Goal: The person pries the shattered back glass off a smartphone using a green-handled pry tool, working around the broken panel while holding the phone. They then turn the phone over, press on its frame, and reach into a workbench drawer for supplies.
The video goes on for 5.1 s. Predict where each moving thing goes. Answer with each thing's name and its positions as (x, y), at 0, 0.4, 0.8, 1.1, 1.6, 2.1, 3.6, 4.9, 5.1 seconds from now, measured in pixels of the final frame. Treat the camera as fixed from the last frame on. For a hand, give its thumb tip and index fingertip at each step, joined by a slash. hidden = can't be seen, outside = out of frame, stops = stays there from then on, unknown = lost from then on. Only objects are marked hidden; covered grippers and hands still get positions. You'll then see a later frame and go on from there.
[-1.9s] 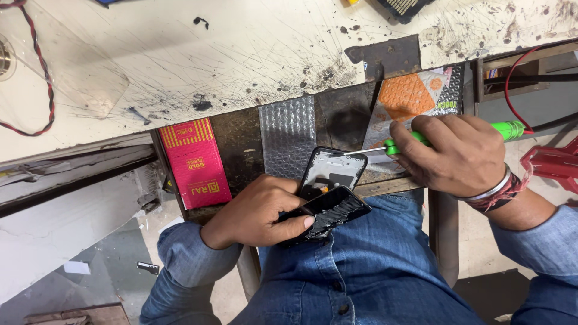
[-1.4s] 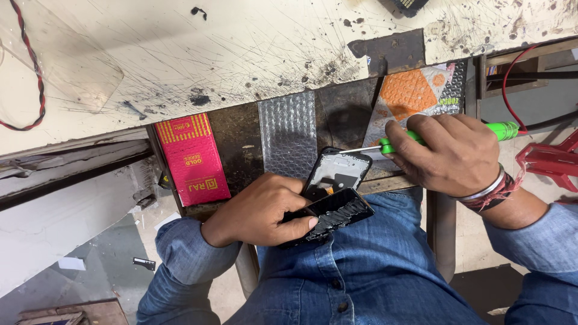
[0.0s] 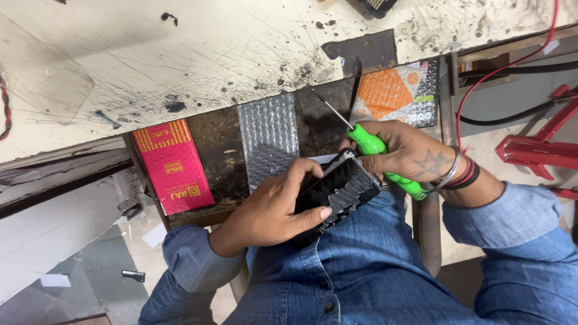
black smartphone: (332, 196) (330, 203) (280, 172) (273, 144) (265, 146) stops
green-handled corded tool: (380, 156) (381, 164) (420, 154) (414, 167) (381, 202) (392, 232) (391, 241) (396, 207) (388, 218)
left hand: (325, 213)/(317, 172) (319, 213)/(336, 203) (280, 178)/(274, 149) (270, 158)/(244, 126) (321, 220)/(305, 215) (309, 262)/(296, 257) (302, 272)/(290, 265) (275, 253)/(263, 227) (318, 241)/(302, 240)
right hand: (359, 167)/(344, 151) (357, 171)/(344, 152) (400, 153)/(393, 128) (396, 172)/(387, 150) (343, 223)/(338, 196) (359, 255)/(345, 233) (363, 266)/(342, 244) (359, 223)/(353, 199) (352, 241)/(340, 215)

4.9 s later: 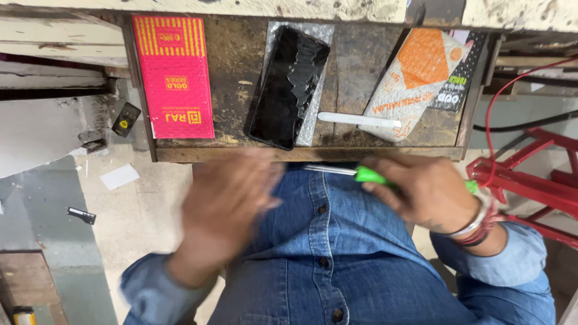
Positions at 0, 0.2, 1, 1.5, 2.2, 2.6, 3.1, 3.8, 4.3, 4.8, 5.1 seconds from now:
black smartphone: (289, 88) (289, 88) (289, 88) (295, 83) (304, 111) (321, 128) (319, 141) (288, 114) (282, 122) (286, 124) (287, 125)
green-handled corded tool: (406, 181) (394, 190) (429, 157) (368, 100) (388, 91) (393, 91) (391, 97) (420, 145) (414, 158) (408, 157) (407, 153)
left hand: (274, 202)/(272, 170) (318, 201)/(302, 197) (286, 135)/(251, 81) (304, 130)/(262, 70) (300, 146)/(275, 109) (319, 165)/(295, 115) (313, 155)/(308, 161) (308, 156)/(298, 110) (308, 164)/(289, 126) (310, 166)/(294, 128) (311, 169)/(296, 131)
right hand: (365, 190)/(363, 166) (353, 207)/(345, 180) (392, 153)/(399, 126) (320, 101)/(326, 37) (345, 86)/(354, 61) (356, 98)/(356, 86) (350, 116)/(350, 97) (377, 154)/(374, 126) (361, 164)/(375, 143) (356, 165)/(367, 141) (356, 159)/(370, 137)

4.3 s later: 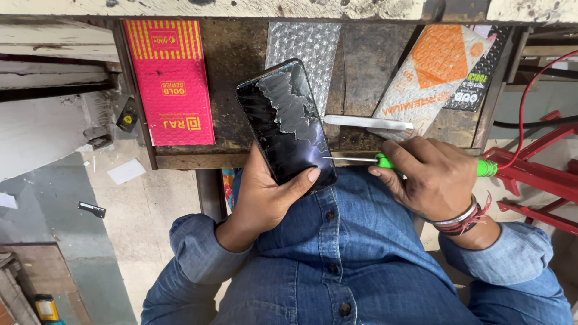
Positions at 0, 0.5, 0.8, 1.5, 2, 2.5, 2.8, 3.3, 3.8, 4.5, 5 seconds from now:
black smartphone: (286, 127) (291, 130) (292, 130) (300, 135) (306, 138) (311, 142) (309, 141) (309, 142) (310, 142) (304, 139) (309, 143)
green-handled corded tool: (426, 164) (420, 163) (419, 159) (416, 156) (414, 154) (419, 149) (412, 153) (420, 146) (420, 143) (425, 143) (427, 139)
left hand: (313, 172)/(294, 131) (316, 173)/(298, 133) (317, 177)/(301, 136) (321, 180)/(307, 141) (325, 182)/(314, 146) (327, 184)/(319, 144) (327, 182)/(317, 143) (325, 182)/(317, 145) (326, 181)/(317, 143) (321, 180)/(310, 142) (324, 184)/(315, 144)
right hand: (370, 170)/(385, 147) (364, 171)/(377, 145) (364, 164)/(379, 142) (359, 160)/(373, 137) (357, 160)/(371, 135) (364, 151)/(378, 131) (355, 159)/(370, 135) (363, 146)/(378, 125) (364, 143)/(379, 125) (370, 140)/(384, 123) (370, 135)/(385, 117)

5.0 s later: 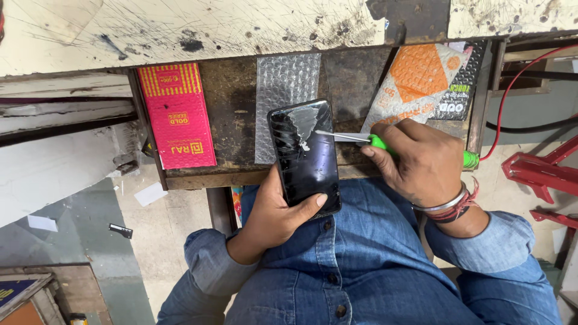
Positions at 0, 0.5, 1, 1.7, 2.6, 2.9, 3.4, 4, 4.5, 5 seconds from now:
black smartphone: (304, 160) (313, 161) (316, 162) (317, 164) (317, 164) (316, 163) (316, 160) (321, 166) stops
green-handled corded tool: (416, 150) (407, 157) (411, 150) (414, 145) (418, 139) (419, 138) (419, 132) (438, 135) (437, 135) (427, 136)
left hand: (321, 198)/(312, 160) (326, 198)/(318, 162) (327, 201)/(321, 163) (327, 200)/(320, 163) (327, 201)/(321, 162) stops
right hand: (361, 149)/(375, 131) (354, 165)/(366, 143) (357, 153)/(370, 133) (360, 146)/(376, 130) (363, 135)/(377, 118) (364, 131)/(378, 116) (364, 124)/(381, 108) (381, 138)/(396, 119) (379, 134)/(392, 115) (367, 137)/(382, 120)

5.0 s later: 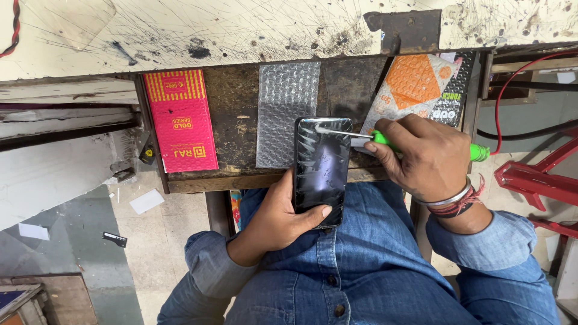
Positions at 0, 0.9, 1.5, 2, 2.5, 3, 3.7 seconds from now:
black smartphone: (322, 172) (279, 123) (286, 108) stops
green-handled corded tool: (423, 144) (442, 146) (411, 179) (401, 199) (543, 179) (498, 117) outside
left hand: (329, 207)/(323, 165) (288, 153)/(268, 108) (336, 201)/(323, 192) (315, 227)/(298, 223) (189, 201)/(192, 179) (242, 179)/(235, 174) (278, 152)/(273, 141)
right hand: (366, 145)/(379, 128) (397, 137)/(408, 122) (354, 202)/(363, 178) (359, 226)/(366, 204) (502, 151)/(512, 140) (471, 103)/(500, 60) outside

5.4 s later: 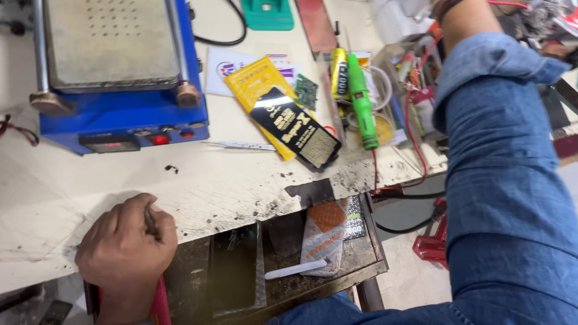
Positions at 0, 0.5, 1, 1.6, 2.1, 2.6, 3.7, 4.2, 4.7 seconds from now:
black smartphone: (234, 268) (234, 268) (234, 268) (234, 261) (257, 309) (230, 273) (232, 236) stops
left hand: (146, 206)/(147, 203) (154, 204)/(150, 201) (228, 262)/(203, 247) (236, 300)/(204, 260) outside/(235, 286) (178, 309)/(215, 220) (182, 246)/(238, 192) (186, 262)/(239, 203) (188, 267)/(242, 208)

